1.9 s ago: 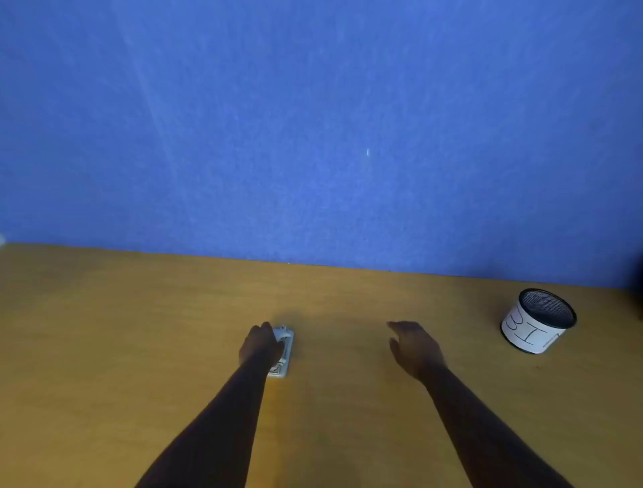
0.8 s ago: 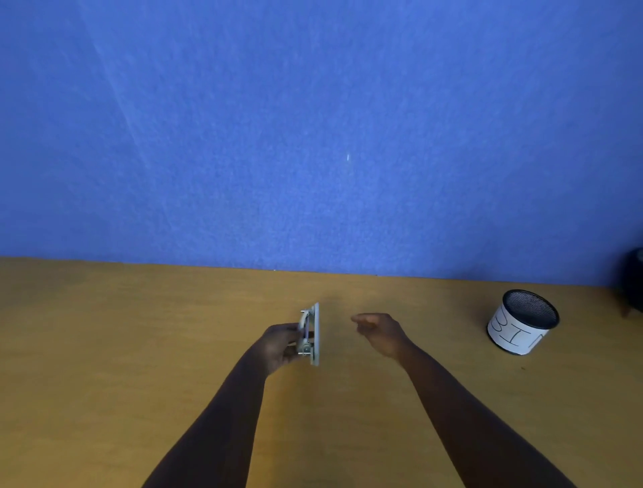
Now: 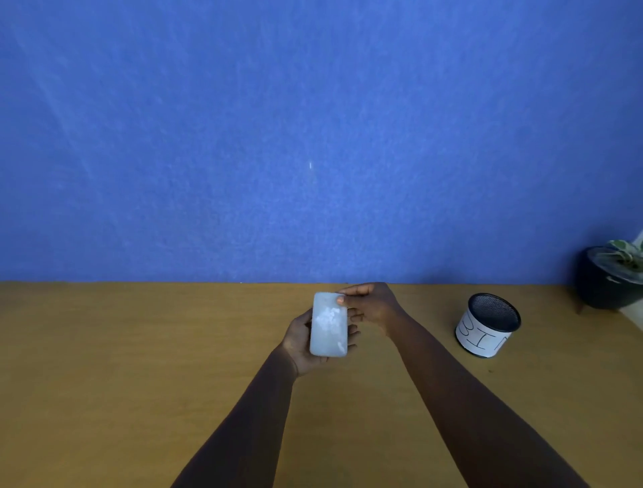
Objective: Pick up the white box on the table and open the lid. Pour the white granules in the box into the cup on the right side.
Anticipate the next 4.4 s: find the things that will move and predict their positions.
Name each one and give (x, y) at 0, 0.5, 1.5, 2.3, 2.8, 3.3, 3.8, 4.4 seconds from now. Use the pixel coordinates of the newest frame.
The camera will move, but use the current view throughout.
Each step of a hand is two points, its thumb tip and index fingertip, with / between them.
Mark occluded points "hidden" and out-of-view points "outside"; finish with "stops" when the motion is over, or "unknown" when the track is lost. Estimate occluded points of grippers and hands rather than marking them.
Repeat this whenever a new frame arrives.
white box-like hole punch: (329, 325) (341, 324) (341, 325) (314, 308) (314, 309) (309, 311) (295, 309) (299, 310)
translucent plastic lid: (329, 324) (341, 325) (341, 324) (315, 306) (315, 308) (314, 285) (353, 331) (353, 353)
left hand: (321, 306)/(347, 319) (333, 302)/(355, 311) (334, 296)/(356, 310) (299, 299)/(319, 294) (298, 301)/(317, 294) (295, 300)/(314, 286) (276, 307)/(292, 293) (282, 306)/(297, 292)
right hand: (336, 300)/(337, 296) (341, 302)/(346, 294) (325, 299)/(322, 290) (336, 315)/(345, 312) (337, 313)/(347, 309) (341, 298)/(342, 296) (377, 342)/(376, 337) (380, 351)/(375, 348)

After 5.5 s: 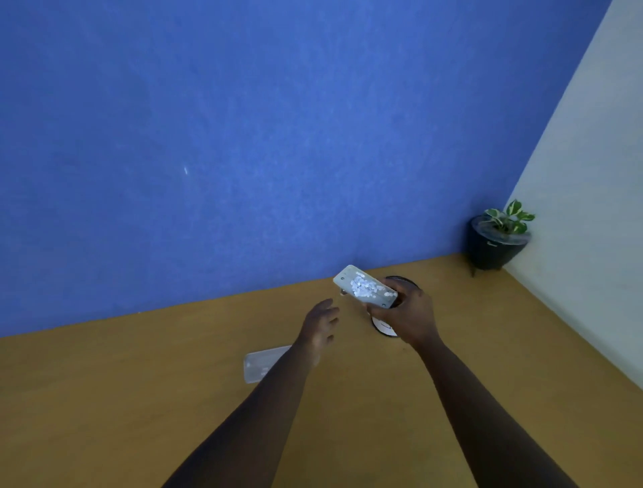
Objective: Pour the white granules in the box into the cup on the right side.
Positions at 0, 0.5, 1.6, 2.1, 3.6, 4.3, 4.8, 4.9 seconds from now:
white box-like hole punch: (366, 287) (426, 284) (416, 284) (407, 289) (405, 289) (419, 286) stops
left hand: (334, 308)/(336, 301) (375, 328)/(387, 289) (370, 329)/(390, 293) (371, 330)/(391, 294) (374, 324)/(390, 295) (382, 313)/(396, 269) (382, 309)/(396, 272) (381, 307)/(395, 266)
right hand: (367, 308)/(379, 283) (424, 303)/(440, 277) (421, 297)/(423, 265) (413, 303)/(409, 271) (423, 317)/(409, 285) (425, 300)/(423, 268) stops

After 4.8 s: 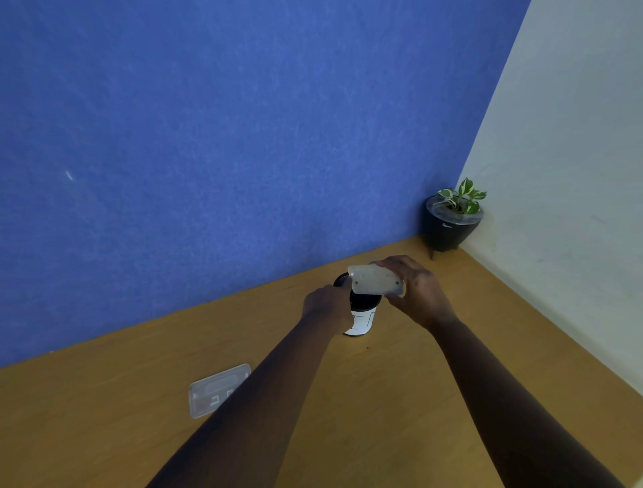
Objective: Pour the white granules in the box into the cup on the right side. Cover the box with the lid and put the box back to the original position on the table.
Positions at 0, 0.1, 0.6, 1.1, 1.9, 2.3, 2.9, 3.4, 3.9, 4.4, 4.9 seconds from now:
white box-like hole punch: (377, 281) (376, 281) (375, 282) (377, 279) (367, 273) (274, 296) (154, 362) (131, 364) (137, 362) (141, 359) (157, 356)
translucent plastic lid: (220, 390) (220, 390) (220, 390) (220, 390) (220, 390) (220, 390) (220, 390) (217, 392) (229, 355) (215, 334) (152, 350)
left hand: (339, 312)/(351, 269) (338, 310)/(350, 263) (339, 307)/(351, 264) (340, 311)/(349, 274) (307, 297)/(306, 266) (244, 303)/(277, 297) (124, 356)/(161, 349) (101, 359)/(136, 351) (107, 357)/(142, 349) (111, 350)/(147, 342) (126, 343)/(170, 335)
right hand: (385, 297)/(379, 261) (383, 298)/(377, 262) (383, 299)/(377, 263) (386, 296)/(381, 260) (370, 294)/(383, 261) (280, 319)/(294, 285) (220, 344)/(221, 331) (224, 412)/(215, 367) (235, 342)/(230, 351) (202, 327)/(211, 314) (134, 365)/(167, 313)

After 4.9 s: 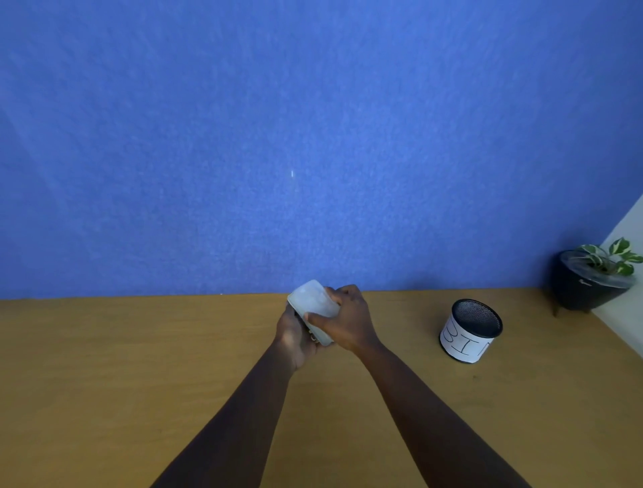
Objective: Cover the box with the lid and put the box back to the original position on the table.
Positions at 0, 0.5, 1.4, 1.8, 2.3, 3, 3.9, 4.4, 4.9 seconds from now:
white box-like hole punch: (313, 314) (317, 315) (327, 305) (339, 318) (327, 309) (316, 306) (312, 301) (323, 312) (324, 323)
translucent plastic lid: (314, 308) (318, 311) (327, 302) (339, 318) (327, 309) (316, 306) (313, 300) (324, 308) (328, 312)
left hand: (295, 298)/(326, 302) (301, 298)/(332, 303) (314, 295)/(309, 299) (324, 295)/(320, 299) (310, 288)/(305, 293) (295, 290)/(291, 295) (291, 292)/(283, 295) (305, 282)/(304, 298) (302, 298)/(297, 287)
right hand: (305, 313)/(326, 285) (306, 323)/(323, 291) (312, 322)/(334, 293) (340, 286)/(339, 292) (338, 307)/(338, 307) (338, 319)/(339, 319) (319, 320)/(343, 311) (315, 319)/(328, 293) (327, 319)/(328, 311)

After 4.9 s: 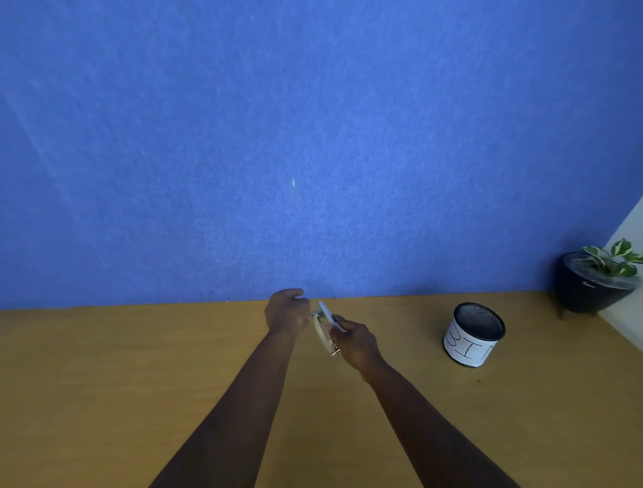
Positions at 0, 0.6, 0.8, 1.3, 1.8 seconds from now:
white box-like hole punch: (327, 328) (321, 332) (306, 333) (237, 374) (225, 391)
left hand: (305, 303)/(299, 292) (316, 327)/(308, 331) (301, 325)/(296, 330) (233, 367)/(228, 370) (222, 386)/(219, 386)
right hand: (329, 324)/(331, 316) (329, 326)/(317, 332) (320, 331)/(309, 337) (332, 381)/(334, 360) (332, 383)/(334, 357)

